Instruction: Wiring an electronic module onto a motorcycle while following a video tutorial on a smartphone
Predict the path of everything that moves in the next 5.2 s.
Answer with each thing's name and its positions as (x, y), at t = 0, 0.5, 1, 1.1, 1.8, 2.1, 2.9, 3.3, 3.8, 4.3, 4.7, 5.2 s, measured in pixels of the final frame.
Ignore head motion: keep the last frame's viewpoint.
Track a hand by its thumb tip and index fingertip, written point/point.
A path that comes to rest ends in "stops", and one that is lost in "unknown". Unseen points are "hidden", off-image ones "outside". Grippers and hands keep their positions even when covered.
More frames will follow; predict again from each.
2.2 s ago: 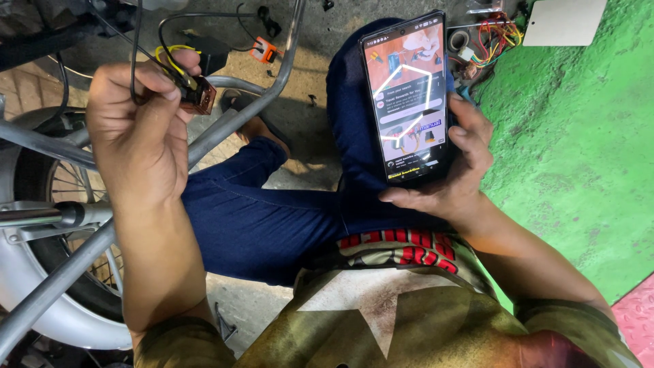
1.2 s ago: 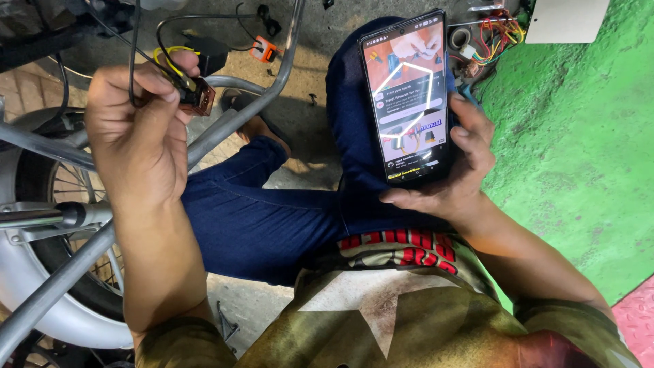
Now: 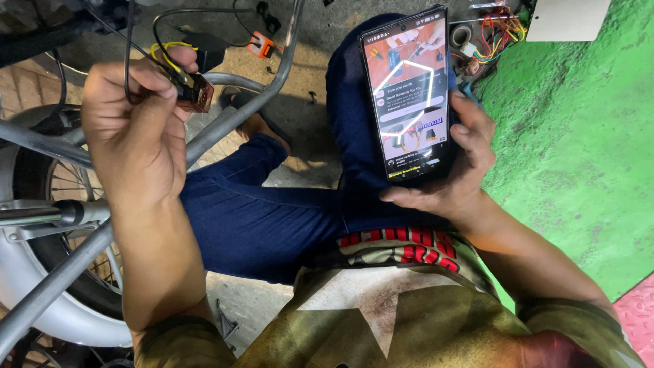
black smartphone: (409, 94) (410, 93) (409, 91) (409, 91) (408, 90) (407, 90) (406, 91) (407, 91) (408, 89) (408, 87) (406, 88) (386, 96)
right hand: (386, 195)/(458, 129) (386, 194)/(459, 131) (386, 195)/(459, 131) (387, 195)/(460, 132) (387, 196)/(462, 133) (387, 196)/(461, 129) (387, 195)/(460, 131) (387, 195)/(460, 130) (387, 196)/(461, 130) (383, 194)/(460, 131) (374, 185)/(455, 130) (371, 185)/(449, 131)

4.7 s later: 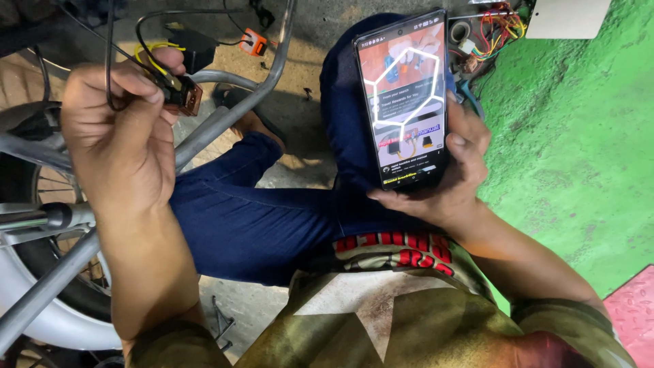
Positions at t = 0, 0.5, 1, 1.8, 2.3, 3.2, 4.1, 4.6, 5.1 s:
black smartphone: (405, 100) (394, 107) (397, 107) (396, 106) (397, 106) (402, 109) (405, 116) stops
black electronic module with yellow and black wires and switch: (179, 70) (176, 70) (173, 68) (175, 68) (174, 69) (162, 78) (60, 238) (126, 300) (122, 274)
left hand: (159, 89)/(137, 86) (159, 86)/(138, 86) (159, 85)/(136, 84) (158, 84)/(138, 85) (157, 88)/(135, 84) (137, 101)/(122, 55) outside (56, 364)/(95, 335) (14, 344)/(43, 305)
right hand: (371, 192)/(455, 140) (368, 191)/(449, 140) (367, 192)/(448, 142) (371, 203)/(452, 140) (374, 206)/(456, 141) (381, 208)/(458, 141) (278, 267)/(264, 210) (227, 218)/(208, 167) (289, 273)/(267, 263)

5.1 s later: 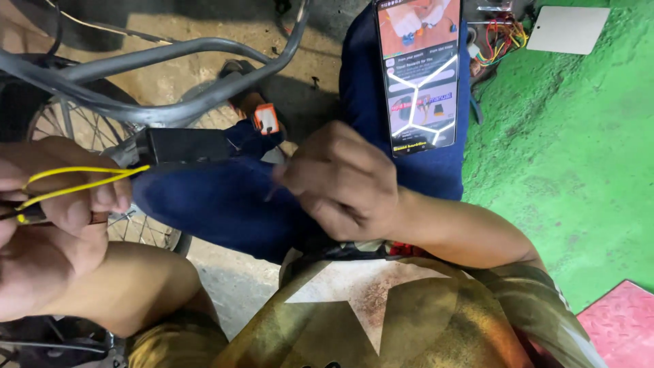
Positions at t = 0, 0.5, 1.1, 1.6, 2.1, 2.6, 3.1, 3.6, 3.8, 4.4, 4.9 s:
black electronic module with yellow and black wires and switch: (133, 164) (155, 118) (183, 102) (187, 99) (193, 85) (216, 80) (237, 82) (243, 81) (243, 82) (240, 73) (239, 76)
left hand: (6, 225)/(41, 195) (50, 161)/(62, 113) (94, 131)/(108, 102) (102, 127)/(115, 101) (172, 118)/(147, 61) (210, 121)/(168, 57) (225, 125)/(199, 66) (240, 119)/(197, 70) (239, 118)/(209, 73) (234, 103)/(203, 60) (187, 109)/(203, 63)
right hand: (303, 186)/(281, 174) (283, 178)/(263, 164) (285, 176)/(269, 169) (289, 172)/(270, 163) (296, 151)/(290, 139) (309, 134)/(307, 118) (305, 120)/(309, 104) (299, 111)/(311, 100) (293, 118)/(311, 110) (317, 120)/(305, 84) (318, 80)/(298, 54)

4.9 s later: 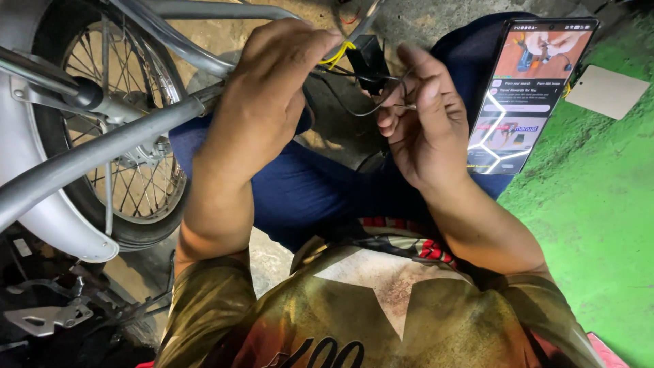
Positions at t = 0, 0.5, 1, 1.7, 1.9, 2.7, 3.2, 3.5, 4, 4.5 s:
black electronic module with yellow and black wires and switch: (352, 58) (342, 55) (379, 76) (353, 73) (359, 58) (357, 59) (358, 70) (365, 68) (370, 72) (385, 69)
left hand: (285, 77)/(334, 36) (284, 80)/(309, 32) (340, 119)/(337, 106) (336, 98)/(343, 86) (331, 89)/(337, 82) (348, 86)/(359, 72) (346, 88)/(359, 87) (356, 89)/(356, 88) (365, 99)/(362, 93) (369, 109)/(358, 105)
right hand: (432, 83)/(404, 51) (406, 109)/(411, 102) (371, 118)/(368, 118) (383, 115)/(389, 82) (381, 110)/(381, 94) (375, 93)/(392, 76) (364, 100)/(365, 89) (361, 101)/(373, 93) (366, 106)/(376, 98) (375, 110)/(380, 100)

